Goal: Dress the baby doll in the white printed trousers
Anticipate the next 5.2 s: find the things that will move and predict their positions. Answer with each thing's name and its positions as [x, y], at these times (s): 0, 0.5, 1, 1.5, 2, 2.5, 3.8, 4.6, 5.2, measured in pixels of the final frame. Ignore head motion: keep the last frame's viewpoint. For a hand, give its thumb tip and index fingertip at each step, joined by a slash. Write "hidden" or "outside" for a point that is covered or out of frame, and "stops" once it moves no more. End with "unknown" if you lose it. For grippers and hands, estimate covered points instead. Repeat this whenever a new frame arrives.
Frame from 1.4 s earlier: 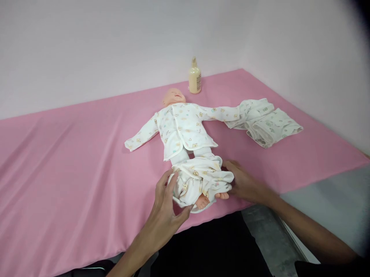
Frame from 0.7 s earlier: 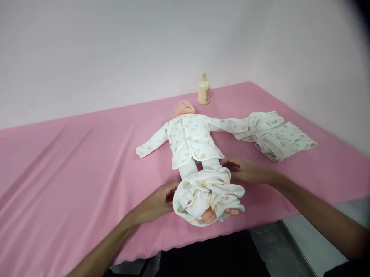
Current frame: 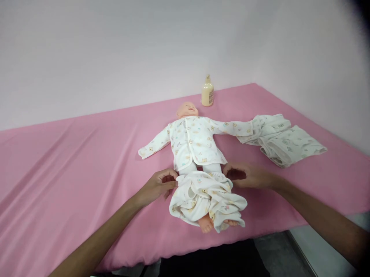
white printed trousers: [207, 199] [205, 197] [207, 197] [207, 197] [207, 196] [207, 195] [204, 198] [202, 191] [203, 193]
left hand: [179, 182]/[177, 183] [178, 177]/[177, 179] [180, 177]/[177, 180] [181, 174]/[176, 161] [179, 173]/[177, 157] [177, 172]/[177, 161] [176, 171]/[179, 172] [173, 169]/[174, 171] [214, 157]/[214, 154]
right hand: [231, 185]/[225, 180] [225, 183]/[226, 181] [220, 170]/[223, 170] [219, 167]/[224, 170] [221, 167]/[225, 166] [221, 166]/[221, 165] [191, 152]/[190, 157] [205, 157]/[211, 156] [220, 170]/[219, 167]

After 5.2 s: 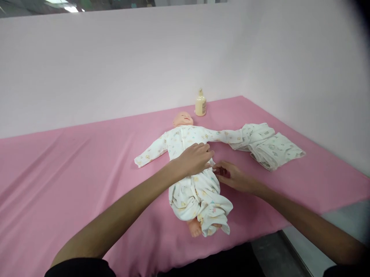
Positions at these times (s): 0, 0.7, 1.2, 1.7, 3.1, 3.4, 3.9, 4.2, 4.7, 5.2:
white printed trousers: [199, 199] [199, 196] [199, 195] [205, 196] [205, 192] stops
left hand: [208, 163]/[209, 160] [214, 150]/[213, 149] [213, 150]/[207, 155] [216, 158]/[213, 161] [175, 176]/[175, 170] [172, 171]/[175, 169] [173, 178]/[173, 167] [171, 176]/[173, 170] [163, 164]/[166, 160] [180, 164]/[182, 163]

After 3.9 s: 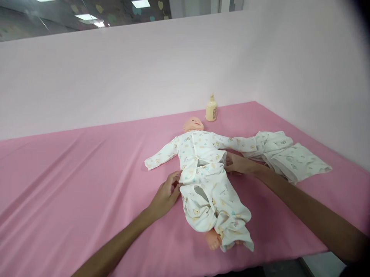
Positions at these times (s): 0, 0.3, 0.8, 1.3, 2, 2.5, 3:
left hand: [182, 184]/[182, 172] [179, 182]/[181, 175] [172, 169]/[175, 164] [189, 170]/[191, 169] [179, 157]/[170, 142] [177, 156]/[174, 147] [189, 155]/[186, 146]
right hand: [221, 171]/[216, 160] [220, 167]/[219, 165] [219, 154]/[218, 154] [214, 157]/[216, 158] [216, 150]/[219, 134] [216, 148]/[214, 137] [216, 150]/[213, 137]

